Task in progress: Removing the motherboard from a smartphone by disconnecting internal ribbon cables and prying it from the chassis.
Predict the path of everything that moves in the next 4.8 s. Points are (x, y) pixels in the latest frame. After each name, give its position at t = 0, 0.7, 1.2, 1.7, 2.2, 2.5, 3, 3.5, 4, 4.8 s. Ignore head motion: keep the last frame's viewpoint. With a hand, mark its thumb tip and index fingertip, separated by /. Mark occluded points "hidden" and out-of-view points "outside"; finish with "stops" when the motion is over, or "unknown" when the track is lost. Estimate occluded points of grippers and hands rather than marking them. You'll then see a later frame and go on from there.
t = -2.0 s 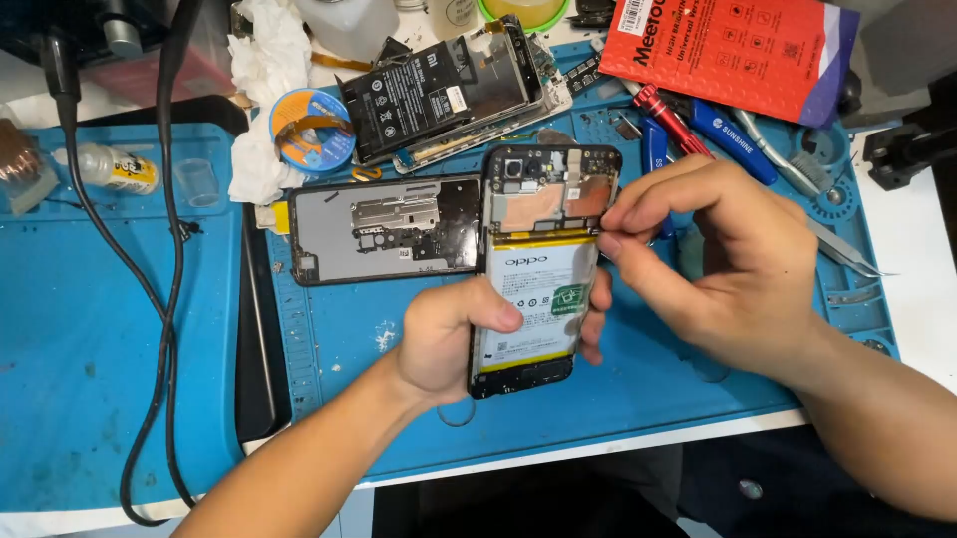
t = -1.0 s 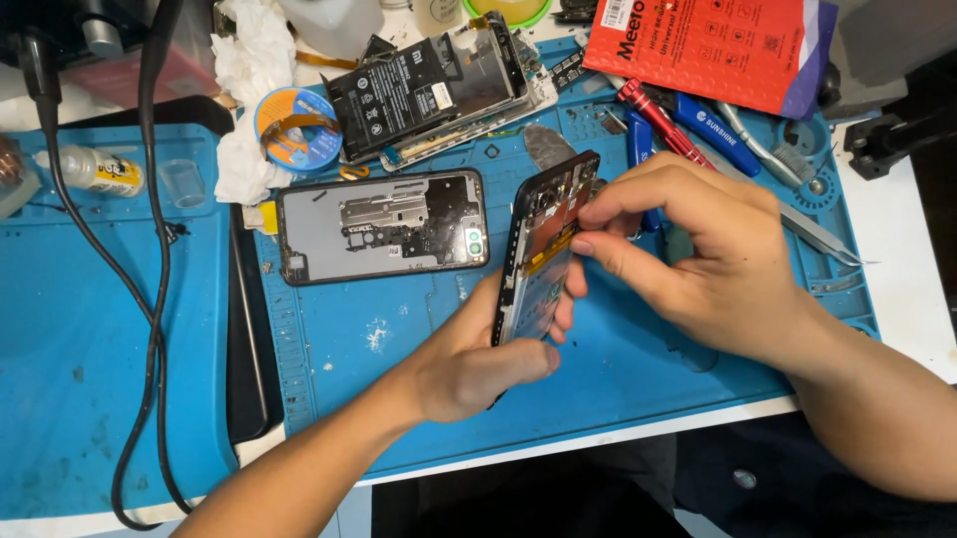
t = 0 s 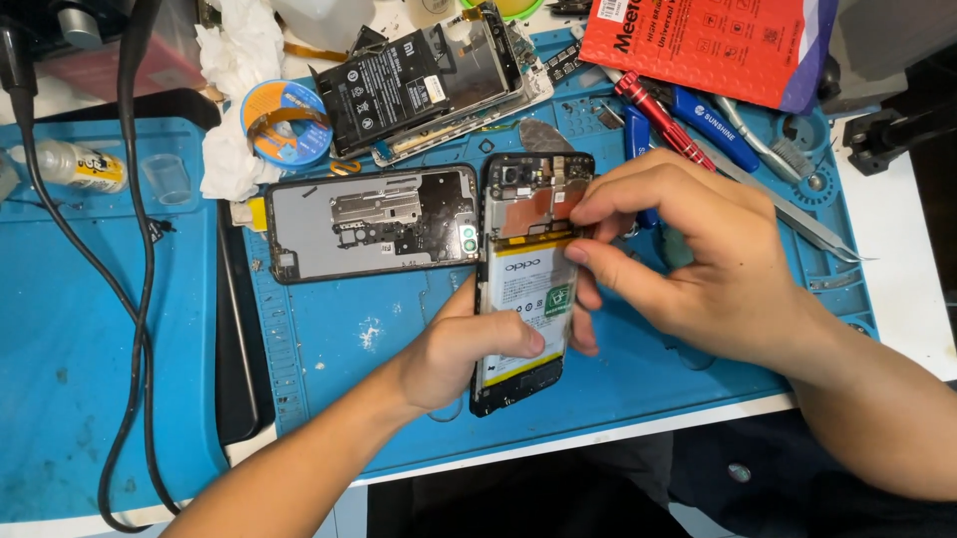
opened Oppo phone chassis with battery: (529, 281) (537, 280) (543, 285) (544, 284) (540, 284) (543, 286) (543, 288) (535, 308) (543, 313) (535, 310)
phone motherboard with copper shielding: (535, 199) (543, 217) (550, 223) (552, 223) (547, 222) (554, 225) (556, 226) (539, 244) (549, 249) (550, 241)
left hand: (537, 345)/(584, 301) (558, 363)/(576, 315) (557, 372)/(580, 318) (559, 372)/(578, 320) (556, 366)/(575, 319) (558, 376)/(578, 321) (565, 378)/(583, 324) (558, 269)/(592, 285) (567, 288)/(597, 273) (550, 288)/(595, 260)
right hand: (567, 248)/(585, 214) (558, 258)/(564, 208) (572, 255)/(577, 212) (572, 257)/(578, 201) (564, 262)/(568, 192) (569, 270)/(577, 190) (567, 275)/(592, 200) (565, 307)/(573, 252) (598, 216)/(596, 205) (622, 206)/(611, 189)

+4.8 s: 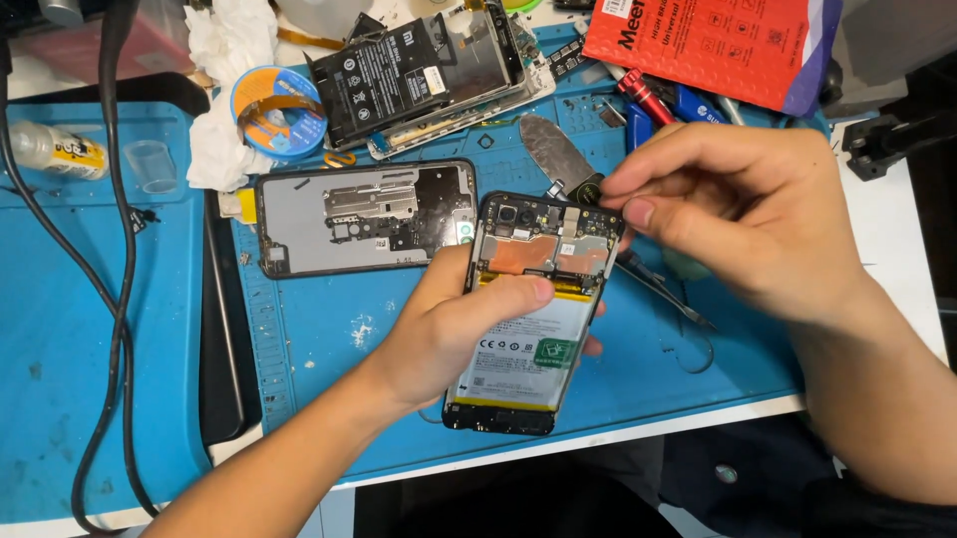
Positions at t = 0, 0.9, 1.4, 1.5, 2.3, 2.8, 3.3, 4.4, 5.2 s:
opened Oppo phone chassis with battery: (534, 311) (531, 306) (539, 304) (550, 309) (549, 315) (528, 305) (511, 287) (500, 277) (519, 295)
phone motherboard with copper shielding: (550, 241) (540, 239) (548, 261) (563, 267) (562, 255) (533, 232) (511, 211) (492, 195) (528, 221)
left hand: (551, 288)/(596, 261) (552, 277)/(588, 240) (569, 306)/(555, 179) (589, 347)/(577, 188) (582, 382)/(560, 184) (552, 326)/(555, 169) (532, 310)/(568, 227) (509, 291)/(554, 213) (522, 322)/(579, 234)
right hand: (625, 207)/(614, 189) (610, 220)/(598, 189) (602, 236)/(601, 202) (613, 238)/(623, 205) (620, 212)/(594, 197) (593, 216)/(577, 182) (590, 215)/(577, 179) (591, 216)/(588, 207) (601, 276)/(595, 249)

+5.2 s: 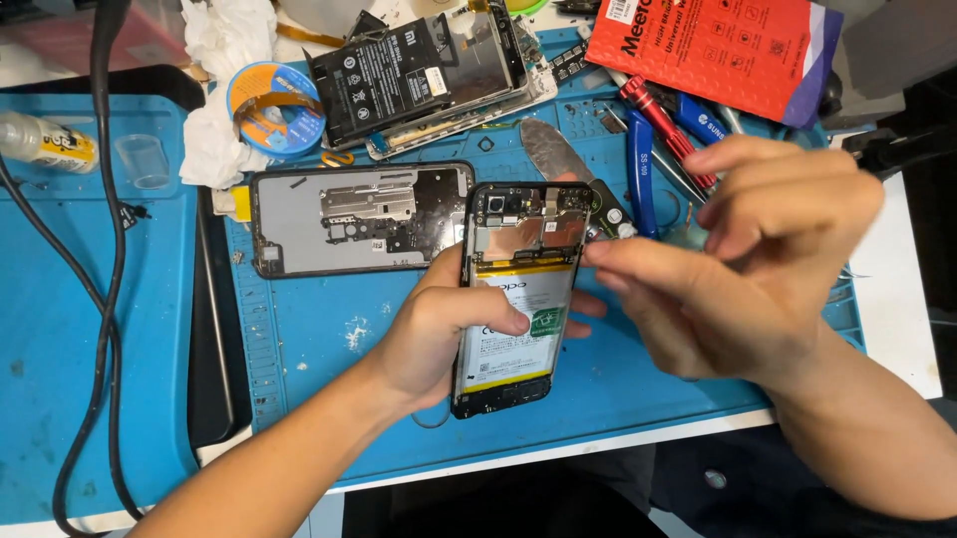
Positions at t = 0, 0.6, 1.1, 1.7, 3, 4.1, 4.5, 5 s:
opened Oppo phone chassis with battery: (519, 299) (519, 300) (520, 298) (521, 298) (531, 330) stops
phone motherboard with copper shielding: (529, 224) (530, 224) (531, 224) (534, 225) (554, 266) (562, 261) (555, 265) (555, 264)
left hand: (522, 327)/(580, 239) (523, 329)/(582, 235) (523, 330)/(583, 243) (525, 332)/(583, 244) (548, 368)/(600, 277) (523, 257)/(584, 205) (507, 282)/(586, 199) (490, 266)/(596, 231)
right hand: (603, 283)/(598, 255) (631, 200)/(628, 151) (625, 193)/(765, 85) (682, 182)/(659, 102) (597, 234)/(593, 220) (623, 244)/(626, 218) (619, 260)/(614, 219) (601, 267)/(592, 236)

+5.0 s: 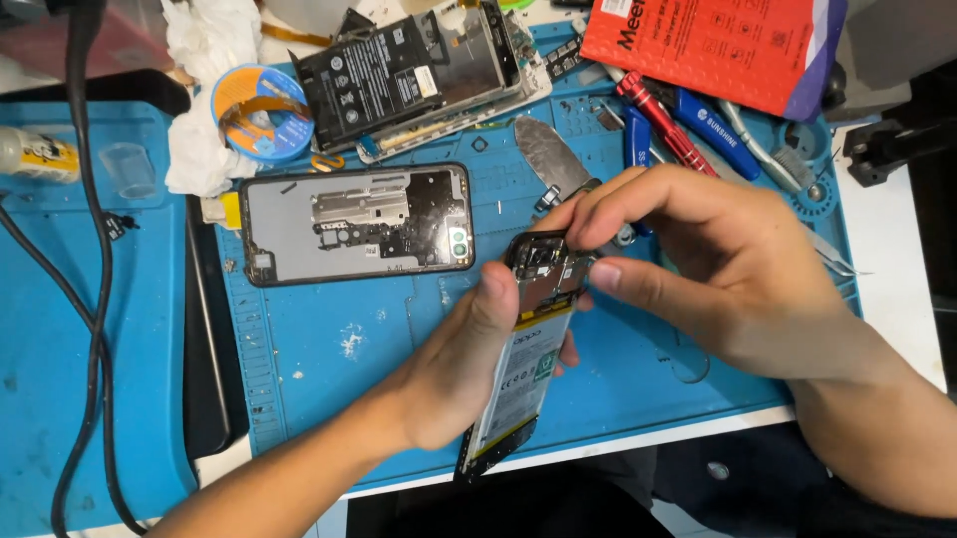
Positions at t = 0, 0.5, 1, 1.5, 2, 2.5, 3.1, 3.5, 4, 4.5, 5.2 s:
opened Oppo phone chassis with battery: (528, 347) (526, 345) (517, 351) (514, 349) stops
phone motherboard with copper shielding: (549, 273) (555, 272) (538, 282) (537, 280) (537, 279) (543, 280) (534, 275) (526, 276) (525, 277) (534, 274) (536, 272)
left hand: (480, 281)/(592, 236) (507, 246)/(597, 281) (573, 306)/(584, 249) (564, 320)/(576, 243) (563, 325)/(575, 238) (561, 326)/(569, 241) (556, 319)/(566, 251) (566, 312)/(577, 279) (577, 333)/(585, 257) (575, 332)/(569, 250) (551, 306)/(560, 266)
right hand: (596, 276)/(587, 244) (615, 268)/(588, 239) (607, 275)/(592, 249) (598, 274)/(590, 255) (599, 278)/(593, 262) (593, 327)/(577, 270) (576, 308)/(538, 256) (586, 309)/(535, 272) (578, 317)/(538, 280) (582, 317)/(552, 246) (576, 323)/(533, 239)

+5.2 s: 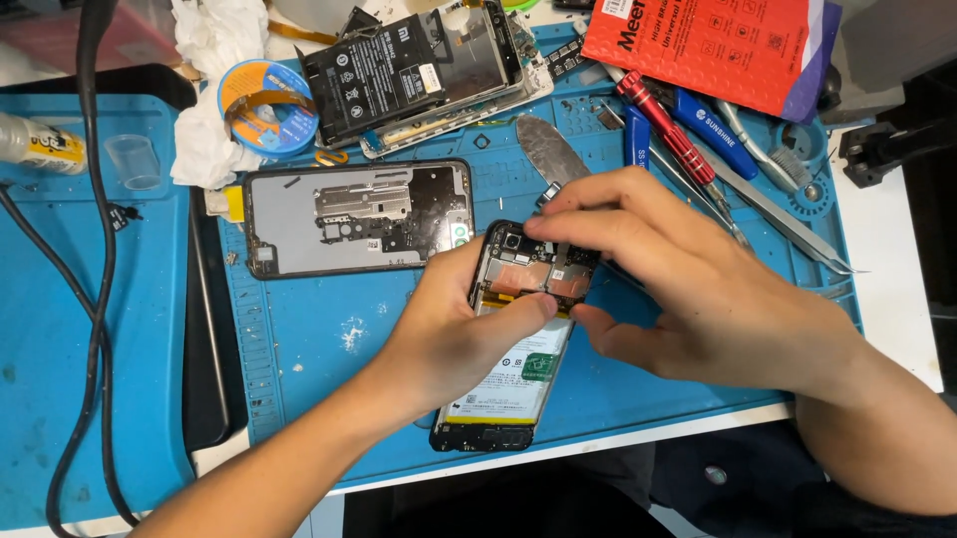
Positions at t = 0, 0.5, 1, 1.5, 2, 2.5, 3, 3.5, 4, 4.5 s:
opened Oppo phone chassis with battery: (511, 336) (513, 337) (513, 338) (516, 333) (516, 332) (525, 346) (534, 349) (536, 348) (534, 343) (524, 339)
phone motherboard with copper shielding: (538, 265) (536, 264) (532, 267) (539, 263) (534, 262) (545, 274) (554, 278) (562, 271) (627, 225) (694, 215)
left hand: (554, 298)/(562, 259) (549, 306)/(563, 270) (550, 309)/(561, 283) (558, 310)/(576, 256) (555, 299)/(565, 195) (573, 340)/(583, 202) (575, 378)/(583, 202) (565, 375)/(586, 200) (573, 366)/(586, 216) (565, 336)/(590, 228)
right hand: (578, 315)/(536, 230) (557, 287)/(528, 222) (562, 283)/(546, 229) (600, 236)/(579, 211) (589, 231)/(589, 227) (577, 260)/(580, 235) (581, 259)/(587, 240) (599, 249)/(605, 222) (626, 206)/(632, 163) (669, 205)/(653, 161)

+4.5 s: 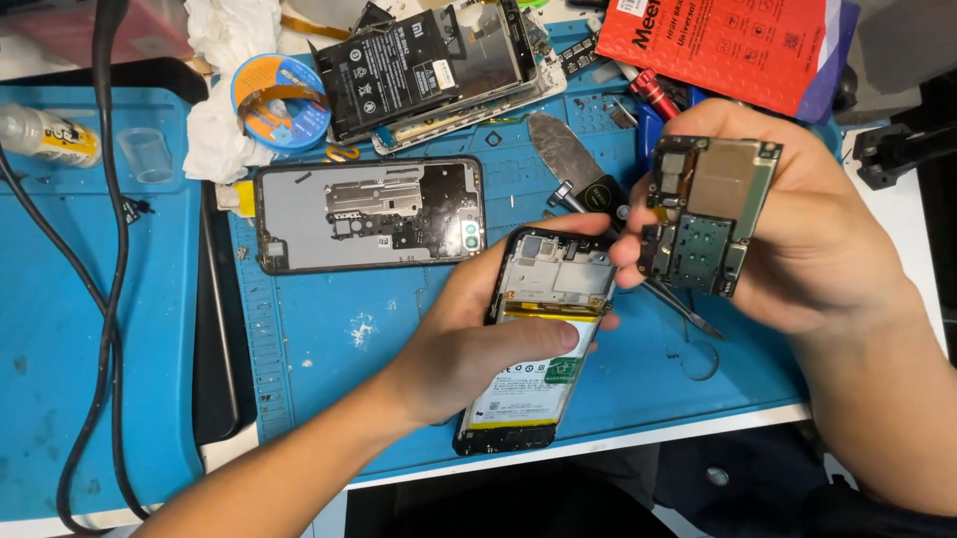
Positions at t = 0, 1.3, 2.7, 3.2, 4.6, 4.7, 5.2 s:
phone motherboard with copper shielding: (709, 215) (695, 236) (653, 226) (624, 246) (626, 241) (615, 249) (613, 245)
left hand: (577, 335)/(602, 228) (561, 270)/(577, 237) (536, 289)/(533, 230) (538, 289)/(547, 224) (549, 295)/(548, 227) stops
right hand: (684, 204)/(668, 160) (675, 227)/(659, 175) (629, 214)/(624, 185) (614, 233)/(619, 193) (618, 224)/(616, 186) (605, 233)/(601, 198) (603, 230)/(601, 188)

